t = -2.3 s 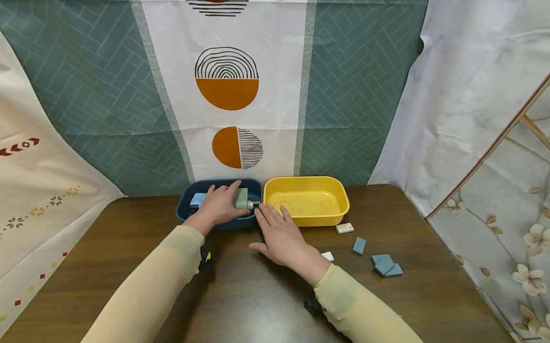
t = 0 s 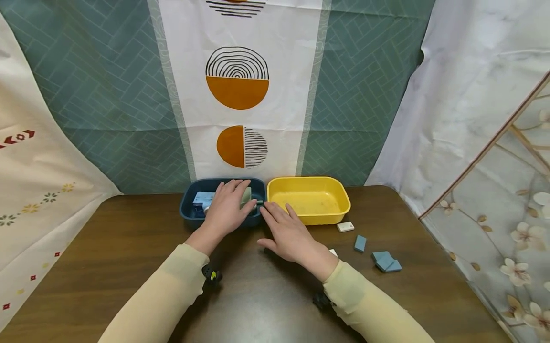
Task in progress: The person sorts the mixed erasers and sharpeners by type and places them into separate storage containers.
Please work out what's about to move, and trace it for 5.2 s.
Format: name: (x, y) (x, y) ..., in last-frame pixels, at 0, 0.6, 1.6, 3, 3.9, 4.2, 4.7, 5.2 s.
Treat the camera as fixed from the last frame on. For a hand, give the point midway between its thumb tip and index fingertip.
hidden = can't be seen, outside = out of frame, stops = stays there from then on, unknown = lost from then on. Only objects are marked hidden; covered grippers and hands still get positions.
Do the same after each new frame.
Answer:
left hand: (250, 192) (253, 192) (268, 208) (273, 220) unknown

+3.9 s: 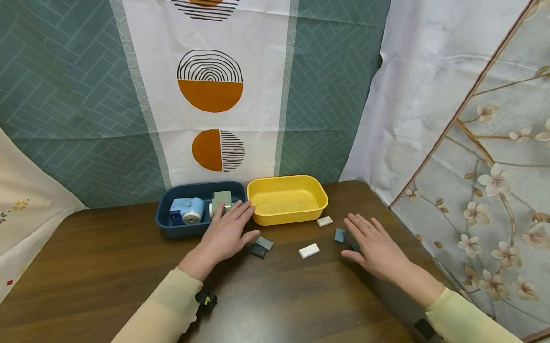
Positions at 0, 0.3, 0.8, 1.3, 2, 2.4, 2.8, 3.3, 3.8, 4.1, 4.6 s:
blue eraser: (361, 249) (361, 249) (361, 249) (361, 249) (361, 249) (361, 249) (361, 248) (359, 244) (353, 230) (345, 222) (334, 208)
right hand: (342, 237) (349, 238) (357, 242) (363, 248) (362, 251) (362, 253) (361, 252) (359, 247) (353, 234) (345, 227) (334, 211)

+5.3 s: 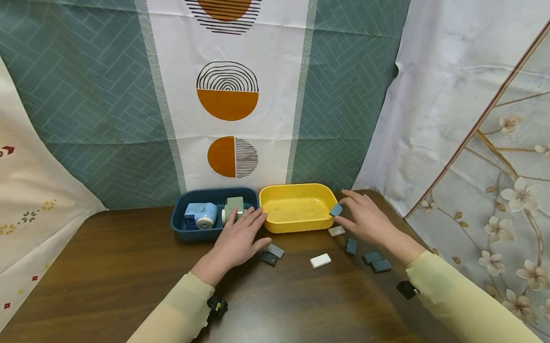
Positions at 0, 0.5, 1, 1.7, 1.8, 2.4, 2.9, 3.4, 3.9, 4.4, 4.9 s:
blue eraser: (336, 210) (328, 205) (322, 202) (316, 201) (315, 200) (312, 201) (311, 204) (312, 210) stops
right hand: (336, 213) (328, 209) (322, 205) (315, 203) (314, 203) (311, 203) (310, 206) (308, 206) (310, 200) (314, 198) (326, 207)

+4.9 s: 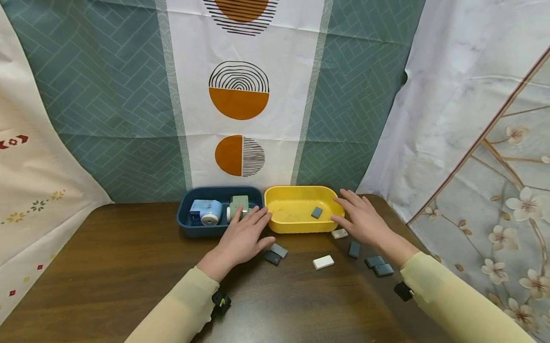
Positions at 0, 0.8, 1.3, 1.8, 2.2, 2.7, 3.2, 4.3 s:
right hand: (331, 209) (357, 233) (369, 250) (377, 261) (379, 267) (380, 270) stops

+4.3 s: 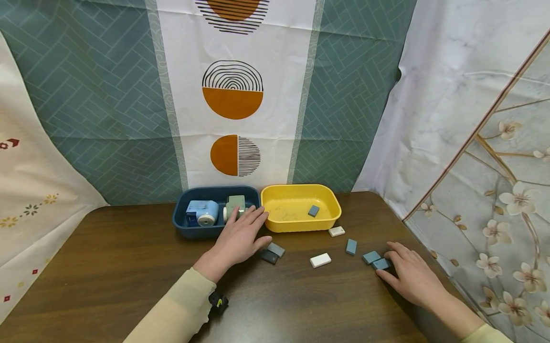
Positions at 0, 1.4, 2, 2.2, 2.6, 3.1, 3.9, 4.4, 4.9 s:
blue eraser: (381, 264) (370, 240) (357, 226) (354, 221) (344, 215) (333, 208) (327, 203) stops
right hand: (379, 267) (368, 242) (355, 228) (352, 223) (343, 217) (333, 210) (325, 205) unknown

